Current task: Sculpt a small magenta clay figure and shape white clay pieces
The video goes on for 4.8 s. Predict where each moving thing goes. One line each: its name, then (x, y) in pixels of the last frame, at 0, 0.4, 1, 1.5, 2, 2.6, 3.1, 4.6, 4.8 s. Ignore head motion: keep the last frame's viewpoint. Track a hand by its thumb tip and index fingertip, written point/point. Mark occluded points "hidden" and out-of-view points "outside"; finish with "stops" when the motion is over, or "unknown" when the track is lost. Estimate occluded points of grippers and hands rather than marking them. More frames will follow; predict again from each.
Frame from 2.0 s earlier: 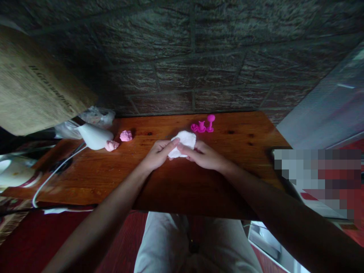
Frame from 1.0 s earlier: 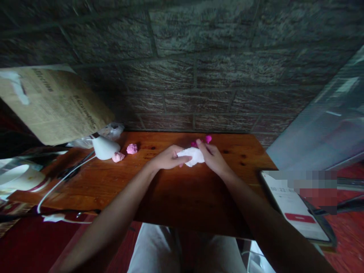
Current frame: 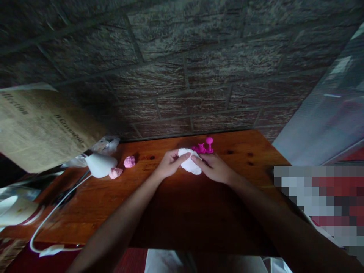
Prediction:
white clay piece: (191, 162) (188, 165) (189, 175) (188, 170) (190, 171) (190, 160) (192, 165) stops
left hand: (191, 156)/(191, 159) (188, 154)/(187, 162) (191, 159)/(183, 170) (186, 154)/(182, 166) (188, 155)/(184, 167) (188, 157)/(184, 167) (189, 158)/(184, 167) (189, 163)/(185, 173) (191, 167)/(186, 176)
right hand: (191, 158)/(195, 167) (191, 159)/(194, 171) (187, 164)/(196, 174) (188, 163)/(193, 177) (190, 159)/(194, 171) (193, 154)/(196, 167) (191, 158)/(193, 169) stops

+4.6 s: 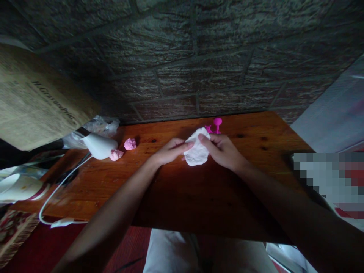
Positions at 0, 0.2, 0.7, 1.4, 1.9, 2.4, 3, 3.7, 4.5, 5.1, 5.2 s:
white clay piece: (197, 147) (197, 147) (198, 141) (200, 139) (201, 137) (199, 156) (196, 169) (193, 188) hidden hidden hidden
left hand: (195, 145)/(189, 157) (197, 149)/(190, 160) (199, 148)/(191, 159) (199, 148)/(193, 158) (199, 147)/(187, 159) (175, 127)/(173, 147) (170, 124)/(173, 145) (168, 123)/(173, 144) (170, 123)/(175, 144) (162, 120)/(170, 139) (161, 120)/(170, 139)
right hand: (197, 138)/(202, 152) (196, 139)/(200, 153) (197, 137)/(201, 151) (196, 138)/(196, 141) (197, 138)/(199, 146) (202, 155)/(190, 150) (188, 167)/(182, 152) (180, 188)/(190, 191) (199, 177)/(193, 164) (177, 178)/(171, 159) (188, 175)/(181, 162)

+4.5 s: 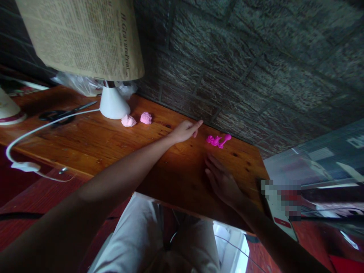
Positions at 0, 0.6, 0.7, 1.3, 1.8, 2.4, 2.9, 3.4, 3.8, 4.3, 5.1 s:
white clay piece: hidden hidden hidden hidden hidden hidden hidden (207, 163) (202, 165) (217, 177) (218, 176)
left hand: (204, 120)/(194, 138) (196, 114)/(191, 132) (196, 113)/(190, 132) (196, 115)/(191, 133) (191, 109)/(190, 130) (184, 106)/(187, 127) (183, 105)/(187, 126) (185, 106)/(188, 127) (185, 105)/(188, 127) (187, 106)/(188, 128) (189, 108)/(199, 126)
right hand: (206, 171)/(202, 160) (186, 166)/(184, 149) (196, 167)/(192, 155) (193, 172)/(192, 153) (188, 177)/(187, 149) (181, 162)/(185, 140) (177, 156)/(183, 135) (245, 136)/(232, 151) (192, 163)/(193, 161) (221, 162)/(215, 158) (214, 170)/(209, 171)

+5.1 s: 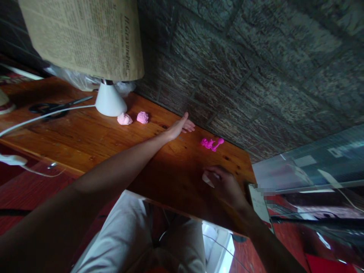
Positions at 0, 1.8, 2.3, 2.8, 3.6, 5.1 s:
white clay piece: (209, 178) hidden hidden (219, 177) (195, 165) hidden
left hand: (186, 111)/(194, 128) (237, 169)/(230, 155) (240, 171)/(228, 160) (191, 112)/(198, 131) (168, 104)/(187, 119) (159, 101)/(180, 114)
right hand: (206, 172)/(201, 172) (242, 188)/(243, 173) (258, 192)/(253, 177) (212, 176)/(214, 173) (193, 158)/(188, 151) (176, 143)/(183, 125)

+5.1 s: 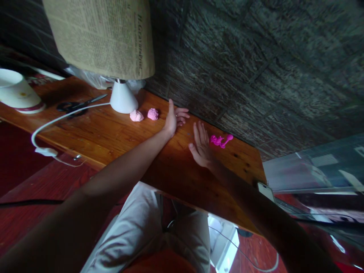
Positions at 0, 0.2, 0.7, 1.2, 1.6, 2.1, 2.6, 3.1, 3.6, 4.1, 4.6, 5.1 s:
magenta clay figure with round top: (226, 141) (226, 141) (226, 141) (226, 141) (226, 141) (217, 137) (218, 135) (221, 136) (227, 138) stops
left hand: (167, 97)/(188, 109) (167, 96)/(186, 106) (163, 97)/(185, 107) (164, 98)/(186, 108) (160, 98)/(184, 107) (161, 98)/(184, 107) (161, 96)/(185, 107) (163, 96)/(184, 108) (165, 95)/(186, 109) stops
right hand: (185, 139)/(192, 120) (187, 137)/(193, 120) (225, 126)/(219, 114) (215, 127)/(212, 117) (210, 127)/(207, 118) (234, 135)/(227, 138) (226, 135)/(225, 134) (223, 140)/(222, 139) (226, 143)/(225, 145) (225, 144)/(223, 145) stops

